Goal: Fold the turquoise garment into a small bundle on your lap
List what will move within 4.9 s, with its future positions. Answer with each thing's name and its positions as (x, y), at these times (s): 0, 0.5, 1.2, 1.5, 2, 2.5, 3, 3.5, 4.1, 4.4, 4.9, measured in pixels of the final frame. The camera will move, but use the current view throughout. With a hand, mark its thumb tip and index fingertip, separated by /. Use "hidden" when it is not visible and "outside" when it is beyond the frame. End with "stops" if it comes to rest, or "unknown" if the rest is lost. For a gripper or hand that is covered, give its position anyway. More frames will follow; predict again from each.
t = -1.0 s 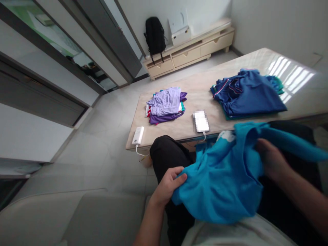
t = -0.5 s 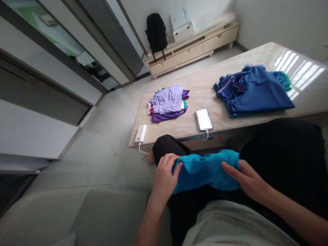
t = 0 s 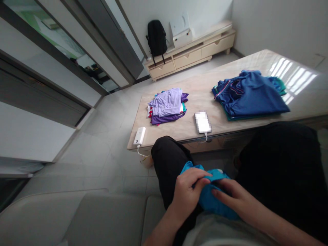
turquoise garment: (211, 191) (214, 169) (215, 150) (218, 140) (211, 141) stops
left hand: (210, 179)/(214, 179) (178, 164)/(184, 166) (200, 145)/(200, 134) (209, 148)/(214, 145) (202, 151)/(207, 152) (201, 151)/(206, 152) (201, 150)/(205, 152) (200, 150)/(206, 151) (200, 150)/(206, 151) (198, 151)/(202, 154) (197, 149)/(199, 150)
right hand: (211, 190)/(205, 185) (251, 153)/(252, 153) (241, 130)/(239, 128) (225, 123)/(223, 122) (215, 131)/(214, 131) (216, 131)/(214, 132) (217, 131)/(215, 132) (217, 132)/(215, 133) (217, 132)/(215, 133) (217, 130)/(215, 131) (223, 130)/(224, 131)

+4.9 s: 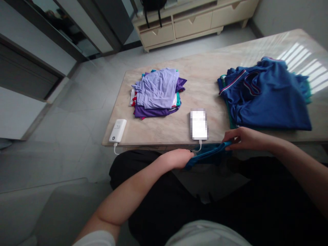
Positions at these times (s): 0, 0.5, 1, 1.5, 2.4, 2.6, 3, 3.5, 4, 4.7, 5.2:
turquoise garment: (208, 154) (209, 152) (211, 153) (208, 152) (204, 175) (203, 171) (205, 172) (203, 174) (203, 174) (211, 161) (215, 170)
left hand: (187, 162)/(190, 163) (187, 156)/(188, 150) (185, 153)/(191, 153) (178, 146)/(183, 146) (201, 161)/(202, 170) (204, 161)/(208, 162) (210, 161)/(211, 166) (212, 168)/(211, 161) (214, 168)/(212, 164) (213, 158)/(213, 154) (208, 178)/(211, 162)
right hand: (225, 147)/(224, 147) (235, 141)/(234, 140) (234, 142)/(239, 141) (232, 142)/(232, 140) (217, 193)/(212, 200) (216, 179)/(212, 182) (217, 166)/(214, 169) (215, 167)/(211, 166) (214, 168)/(209, 166) (219, 155)/(218, 153) (230, 159)/(228, 159)

